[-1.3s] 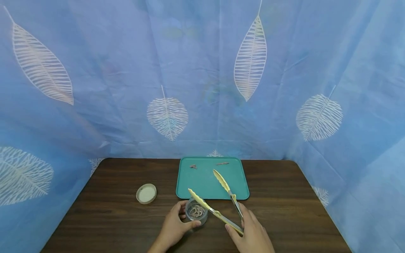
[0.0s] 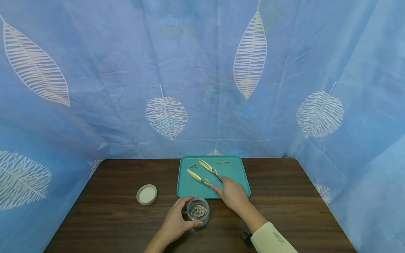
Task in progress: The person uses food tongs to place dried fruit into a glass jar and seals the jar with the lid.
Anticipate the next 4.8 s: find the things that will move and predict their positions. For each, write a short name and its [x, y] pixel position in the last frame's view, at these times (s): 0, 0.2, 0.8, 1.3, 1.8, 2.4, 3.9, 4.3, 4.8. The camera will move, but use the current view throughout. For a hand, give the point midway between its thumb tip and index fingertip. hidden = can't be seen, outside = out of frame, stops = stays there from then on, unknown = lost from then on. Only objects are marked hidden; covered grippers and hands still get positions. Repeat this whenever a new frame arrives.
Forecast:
yellow-tipped metal tongs: [211, 177] [210, 176] [212, 177] [213, 177] [218, 186] [227, 202] [230, 225] [230, 222] [233, 206]
curled dried fruit piece: [194, 166] [194, 166] [195, 166] [197, 167] [199, 171] [203, 180] hidden hidden hidden

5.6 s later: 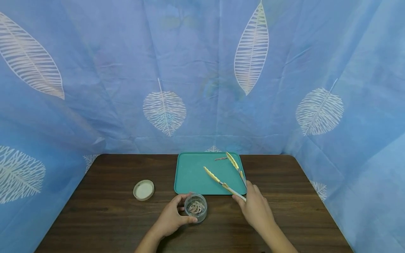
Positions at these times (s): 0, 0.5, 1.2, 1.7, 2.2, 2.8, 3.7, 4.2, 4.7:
yellow-tipped metal tongs: [233, 180] [233, 173] [231, 171] [233, 170] [234, 170] [233, 169] [234, 169] [234, 171] [235, 176]
right hand: [245, 189] [244, 181] [242, 178] [243, 178] [245, 178] [243, 177] [244, 176] [245, 179] [246, 185]

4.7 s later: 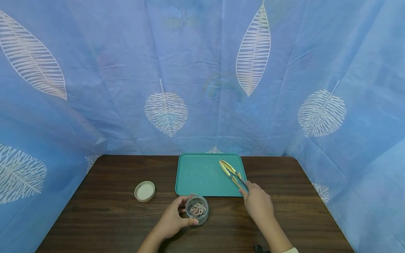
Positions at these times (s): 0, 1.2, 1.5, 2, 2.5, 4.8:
yellow-tipped metal tongs: [236, 177] [231, 216] [229, 224] [231, 224] [253, 213] hidden
thin dried fruit strip: [223, 163] [206, 194] [201, 201] hidden hidden hidden
right hand: [248, 186] [243, 226] [240, 235] [241, 234] [263, 223] unknown

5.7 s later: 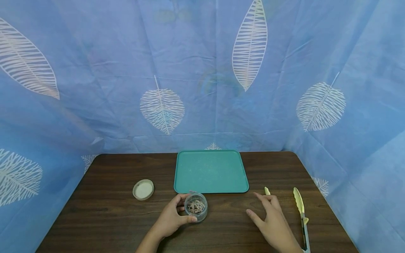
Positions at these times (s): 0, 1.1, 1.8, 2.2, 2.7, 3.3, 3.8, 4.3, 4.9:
round cream jar lid: [143, 190] [143, 190] [143, 190] [143, 190] [143, 190] [143, 188] [143, 188] [147, 190] [160, 193]
left hand: [199, 206] [198, 205] [198, 205] [196, 206] [165, 193] [145, 187] [148, 189] [151, 190] [164, 193]
right hand: [256, 202] [203, 205] stops

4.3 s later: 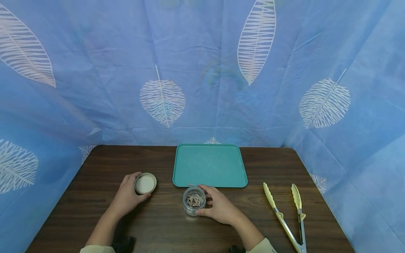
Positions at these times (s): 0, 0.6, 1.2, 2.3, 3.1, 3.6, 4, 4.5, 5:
small glass jar: [194, 201] [194, 201] [195, 198] [206, 194] [204, 194] [206, 192] [206, 194] [206, 192] [204, 194]
round cream jar lid: [146, 183] [159, 187] [175, 192] [197, 188] [195, 188] [194, 190] [194, 192] [195, 188] [196, 188]
left hand: [150, 184] [163, 187] [180, 190] [204, 184] stops
right hand: [201, 199] [200, 200] [201, 198] [203, 191] [201, 192] [202, 190] stops

